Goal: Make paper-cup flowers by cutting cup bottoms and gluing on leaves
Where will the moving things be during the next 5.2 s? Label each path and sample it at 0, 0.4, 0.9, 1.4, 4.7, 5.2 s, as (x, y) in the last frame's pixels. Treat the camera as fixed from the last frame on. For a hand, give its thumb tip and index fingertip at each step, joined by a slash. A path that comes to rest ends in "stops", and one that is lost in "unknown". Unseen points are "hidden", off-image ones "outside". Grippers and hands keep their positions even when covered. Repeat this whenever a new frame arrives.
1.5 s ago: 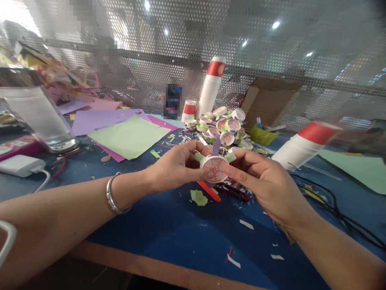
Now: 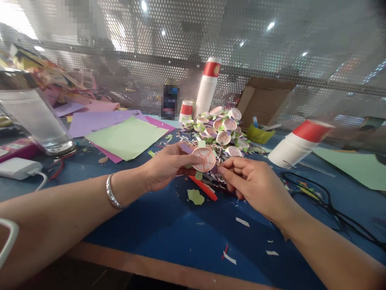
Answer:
paper-cup flower with green and purple leaves: (203, 159) (202, 161) (202, 161) (203, 148) (227, 114) hidden
left hand: (206, 158)/(202, 155) (207, 161)/(197, 157) (204, 162)/(195, 156) (205, 154)/(194, 152) unknown
right hand: (215, 168)/(217, 178) (216, 169)/(219, 178) (221, 165)/(221, 172) (215, 166)/(216, 173) (229, 102)/(226, 107) (223, 130)/(222, 149)

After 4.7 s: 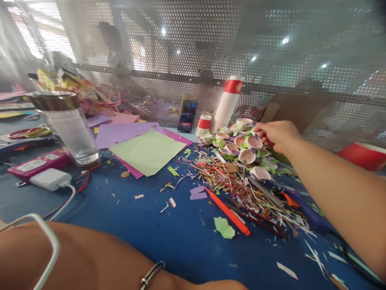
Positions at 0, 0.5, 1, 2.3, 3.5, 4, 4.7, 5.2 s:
red and white paper cup with gold label: (233, 87) (233, 87) (233, 87) (233, 87) (232, 85) (233, 92) (234, 112) (257, 162)
right hand: (255, 120)/(251, 124) (263, 157)/(261, 177) (308, 162)/(278, 180) (263, 171)/(259, 190) (225, 91)/(236, 88) unknown

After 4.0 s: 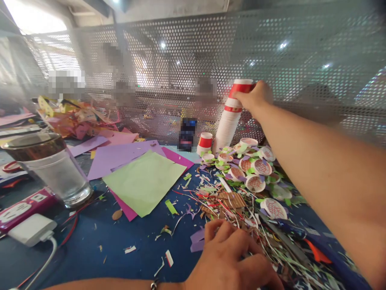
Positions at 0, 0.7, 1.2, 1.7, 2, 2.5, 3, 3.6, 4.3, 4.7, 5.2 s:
red and white paper cup with gold label: (235, 117) (239, 165) (285, 262) outside outside outside outside outside outside outside (261, 278)
red and white paper cup: hidden hidden hidden outside (250, 269) (187, 251) (173, 244) stops
dark red-handled scissors: (280, 287) (280, 287) (280, 287) (280, 287) (280, 287) (280, 287) hidden hidden (262, 264) (286, 277) (301, 243)
left hand: outside/(275, 289) (243, 217)/(212, 181) (276, 270)/(230, 208) outside/(254, 234) (238, 272)/(228, 211) (184, 257)/(190, 224) (202, 259)/(208, 209) outside/(259, 279) (244, 289)/(229, 234) outside/(236, 225) (249, 255)/(232, 212)

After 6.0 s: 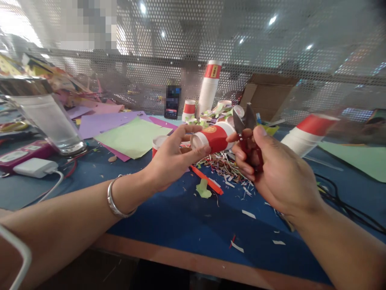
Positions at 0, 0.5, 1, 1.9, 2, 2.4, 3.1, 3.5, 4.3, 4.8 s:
red and white paper cup with gold label: (213, 138) (212, 134) (209, 125) (210, 123) (219, 130) (223, 129) (218, 131) (220, 129) (222, 130) (220, 135)
dark red-handled scissors: (249, 139) (239, 145) (220, 152) (221, 151) (221, 153) (222, 153) (219, 151) stops
left hand: (212, 146)/(204, 131) (211, 146)/(203, 128) (208, 142)/(195, 123) (209, 144)/(188, 129) (213, 150)/(194, 134) (215, 151)/(197, 134) (215, 145)/(195, 136) (215, 147)/(195, 137) (217, 152)/(198, 139) (212, 157)/(207, 139)
right hand: (252, 126)/(236, 141) (239, 135)/(230, 151) (221, 146)/(216, 162) (221, 145)/(218, 164) (221, 146)/(222, 164) (220, 146)/(220, 163) (220, 147)/(220, 164) (218, 149)/(220, 163) (220, 150)/(225, 167) (220, 151)/(226, 169)

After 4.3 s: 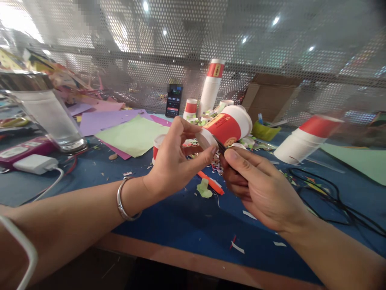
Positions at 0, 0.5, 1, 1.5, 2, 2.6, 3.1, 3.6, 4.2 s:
left hand: (220, 151)/(201, 138) (214, 157)/(209, 138) (215, 139)/(205, 130) (218, 143)/(206, 131) (220, 148)/(202, 133) (220, 150)/(205, 134) (217, 153)/(208, 133) (220, 143)/(205, 127) (219, 141)/(209, 127)

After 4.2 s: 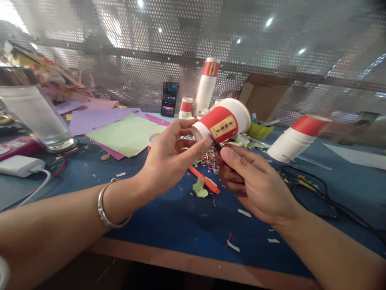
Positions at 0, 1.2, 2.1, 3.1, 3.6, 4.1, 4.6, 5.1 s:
left hand: (214, 140)/(204, 126) (215, 142)/(206, 130) (217, 145)/(205, 130) (217, 145)/(201, 139) (218, 144)/(201, 140) (220, 143)/(203, 139) (218, 142)/(204, 138) (214, 143)/(202, 135)

